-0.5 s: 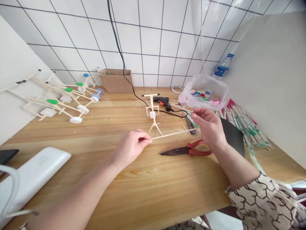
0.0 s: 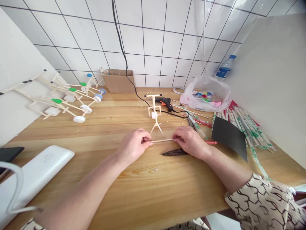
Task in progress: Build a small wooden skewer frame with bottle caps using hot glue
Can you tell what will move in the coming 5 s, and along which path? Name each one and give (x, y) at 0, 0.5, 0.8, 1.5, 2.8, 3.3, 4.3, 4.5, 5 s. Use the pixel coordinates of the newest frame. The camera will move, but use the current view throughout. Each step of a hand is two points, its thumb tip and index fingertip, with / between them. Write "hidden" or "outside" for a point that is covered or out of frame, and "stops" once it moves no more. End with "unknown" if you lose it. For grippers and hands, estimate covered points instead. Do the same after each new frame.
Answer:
left hand: (152, 143)/(151, 144) (145, 140)/(144, 142) (146, 139)/(146, 142) stops

